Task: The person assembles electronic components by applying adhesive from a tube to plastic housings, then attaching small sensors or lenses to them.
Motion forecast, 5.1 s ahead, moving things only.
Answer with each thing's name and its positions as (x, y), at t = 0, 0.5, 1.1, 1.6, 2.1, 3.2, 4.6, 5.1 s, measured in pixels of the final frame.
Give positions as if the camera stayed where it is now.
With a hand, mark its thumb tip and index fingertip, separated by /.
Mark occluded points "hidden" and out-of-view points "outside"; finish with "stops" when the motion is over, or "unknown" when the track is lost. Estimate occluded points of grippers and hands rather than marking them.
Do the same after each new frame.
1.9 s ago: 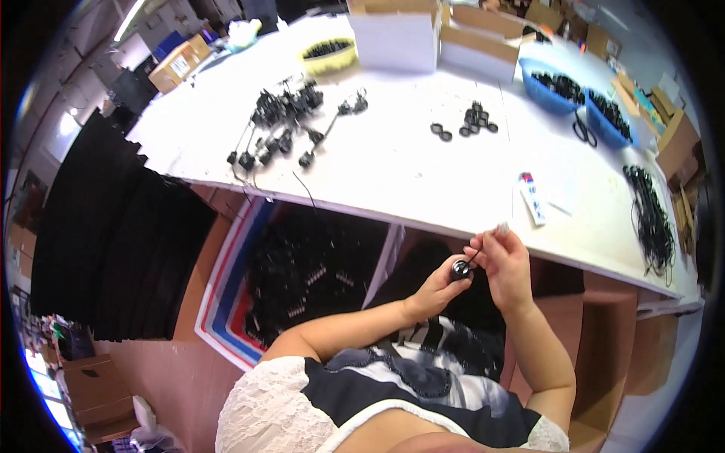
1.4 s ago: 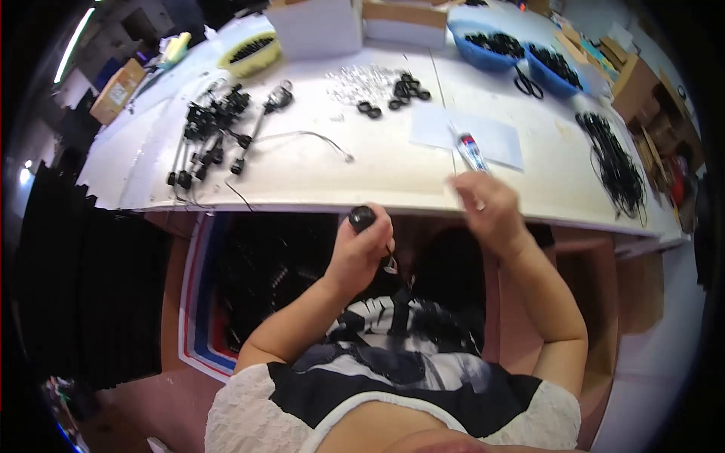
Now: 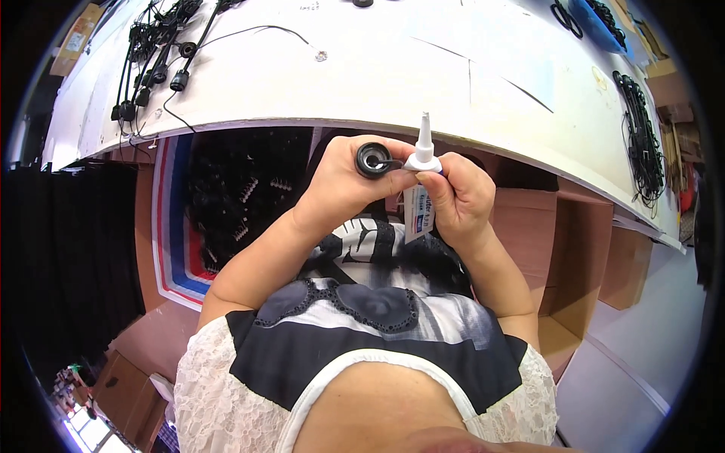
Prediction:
black lamp housing with flexible stem: (373, 160) (368, 172) (369, 171) (375, 175) (381, 172) (384, 184) (380, 136) (381, 105)
white adhesive tube: (420, 193) (407, 213) (402, 211) (408, 212) (418, 211) (448, 239) (499, 82) (499, 82)
left hand: (418, 178)/(418, 162) (414, 192)/(412, 176) (412, 190)/(408, 178) (417, 195)/(412, 183) (420, 193)/(417, 180) (410, 199)/(424, 177) (400, 159)/(411, 104) (406, 120)/(405, 66)
right hand: (415, 174)/(427, 176) (407, 188)/(422, 192) (404, 184)/(425, 193) (411, 187)/(433, 198) (417, 186)/(435, 193) (428, 196)/(417, 212) (398, 215)/(397, 197) (385, 193)/(380, 189)

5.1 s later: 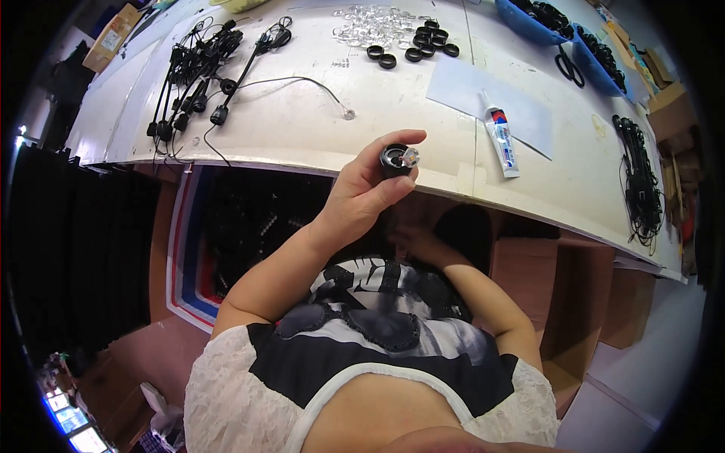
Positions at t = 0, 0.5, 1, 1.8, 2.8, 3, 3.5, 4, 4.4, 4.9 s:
black lamp housing with flexible stem: (395, 161) (418, 183) (394, 185) (412, 205) (331, 134) (318, 156) (334, 145) (357, 149) (371, 147) (384, 158)
small clear lens: hidden hidden hidden hidden hidden hidden hidden (413, 102) (392, 113) (387, 154)
left hand: (413, 182)/(416, 132) (415, 211)/(426, 163) (406, 223)/(403, 173) (400, 201)/(423, 199) (342, 153)/(355, 126) (335, 177)/(342, 140) (322, 158)/(351, 124) (352, 167)/(382, 153) (376, 167)/(387, 162) (385, 178)/(394, 169)
right hand: (394, 239)/(390, 236) (389, 240)/(385, 230) (401, 228)/(400, 228) (399, 230)/(394, 228) (421, 190)/(418, 185) (408, 63)/(406, 55) (413, 39)/(411, 36) (418, 109)/(420, 100) (399, 121)/(391, 106) (394, 112)/(383, 92)

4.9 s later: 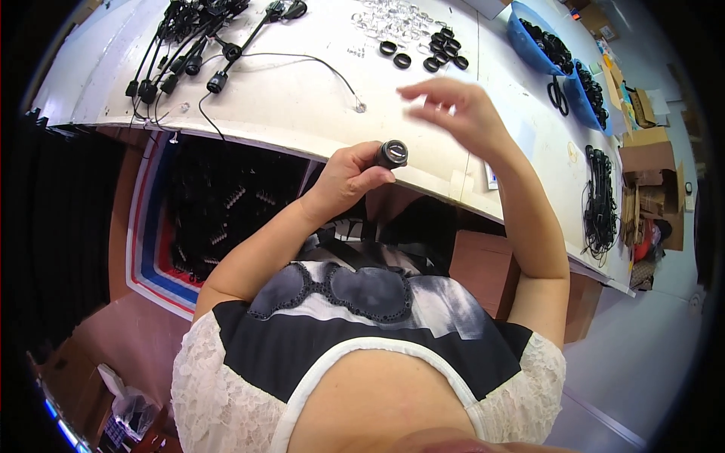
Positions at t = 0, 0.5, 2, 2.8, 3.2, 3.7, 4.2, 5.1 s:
black lamp housing with flexible stem: (392, 154) (339, 159) (429, 189) (432, 190) (439, 192) (443, 194) (446, 181) (420, 153)
black ring cap: (402, 61) (406, 109) (453, 194) (447, 190) (454, 194) (462, 200) (462, 182) (438, 156)
small clear lens: (395, 151) (338, 156) hidden hidden hidden hidden hidden hidden
left hand: (392, 173)/(398, 165) (343, 183)/(355, 167) (419, 200)/(433, 178) (428, 203)/(448, 177) (430, 211)/(443, 188) (436, 208)/(438, 198) (437, 201)/(440, 188) (408, 171)/(414, 152)
right hand: (412, 115)/(405, 94) (400, 113)/(405, 110) (445, 203)/(435, 170) (452, 209)/(443, 174) (449, 217)/(454, 175) (454, 217)/(463, 181) (450, 202)/(466, 166) (433, 169)/(437, 141)

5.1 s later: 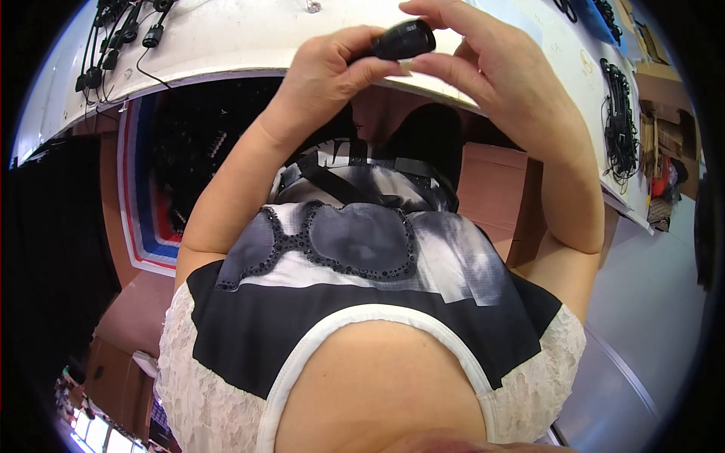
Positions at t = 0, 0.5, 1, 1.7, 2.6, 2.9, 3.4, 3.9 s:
black lamp housing with flexible stem: (400, 42) (364, 62) hidden (383, 24) (614, 119) hidden hidden hidden
black lamp housing with flexible stem: (153, 36) (153, 36) (153, 36) (153, 36) (153, 36) (153, 36) (153, 36) (172, 19)
black ring cap: (423, 36) (379, 56) hidden (381, 8) hidden hidden hidden hidden
left hand: (390, 69)/(395, 47) (381, 87)/(376, 61) (106, 11)/outside (416, 56)/(425, 17) (329, 68)/(338, 47) (366, 61)/(379, 35) (128, 47)/(124, 38) (195, 22)/(177, 23)
right hand: (418, 54)/(419, 20) (395, 106)/(413, 79) (366, 124)/(364, 125) (453, 167)/(434, 163) (621, 123)/(624, 120) (619, 89)/(622, 78) (226, 54)/(210, 49) (244, 16)/(230, 12)

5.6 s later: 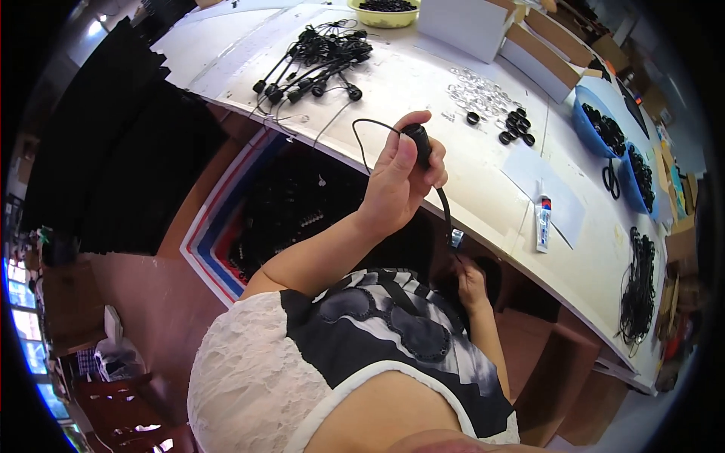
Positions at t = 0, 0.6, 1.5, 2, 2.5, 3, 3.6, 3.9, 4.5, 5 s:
black lamp housing with flexible stem: (417, 145) (357, 120) (467, 240) (472, 264) (474, 275) (475, 274) hidden hidden hidden hidden
left hand: (403, 136)/(428, 117) (332, 116)/(357, 96) (428, 238)/(438, 224) (438, 221)/(436, 222) (441, 235)/(441, 232) (440, 243)/(438, 239) (446, 231)/(449, 236) stops
right hand: (455, 264)/(452, 255) (437, 279)/(436, 277) (453, 220)/(449, 221) (459, 237)/(451, 242) (453, 242)/(445, 248) (452, 252)/(449, 257) (456, 243)/(452, 242) (463, 245)/(463, 237) (462, 250)/(463, 238) (463, 251)/(462, 238)

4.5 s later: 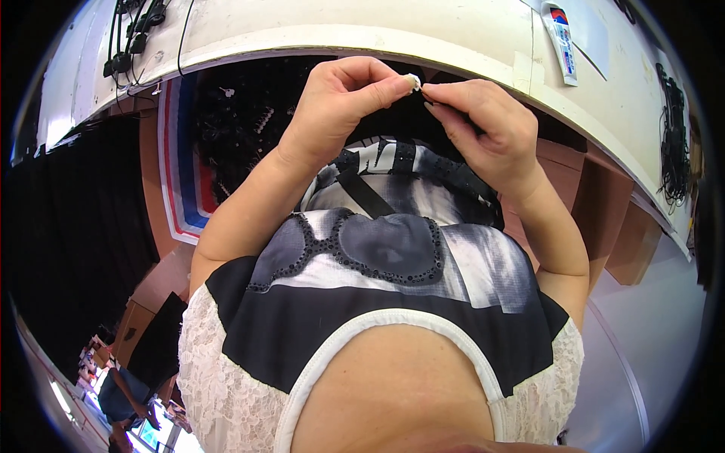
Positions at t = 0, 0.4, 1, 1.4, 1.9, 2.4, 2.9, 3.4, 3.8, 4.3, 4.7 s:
white adhesive tube: (562, 44) (562, 44) (562, 44) (562, 44) (532, 44) (460, 99) (449, 115) (445, 121) (441, 120) (444, 119) (455, 122)
black lamp housing with flexible stem: hidden hidden (439, 112) (401, 60) (385, 28) (392, 54) (393, 73) (393, 76) (393, 74) (397, 74) (407, 72)
left hand: (408, 86)/(408, 91) (403, 80)/(408, 87) (427, 132)/(427, 78) (435, 80)/(438, 60) (437, 43)/(432, 34) (440, 76)/(441, 62) (442, 96)/(439, 80) (444, 101)/(441, 89) (442, 99)/(440, 87) (441, 104)/(436, 88) (451, 97)/(448, 89)
right hand: (438, 108)/(433, 91) (440, 108)/(431, 91) (466, 64)/(456, 52) (457, 119)/(447, 116) (520, 11)/(530, 21) (466, 71)/(464, 76) (444, 88)/(452, 89) (443, 91)/(449, 97) (438, 88)/(454, 102) (441, 86)/(456, 102) (453, 87)/(465, 105)

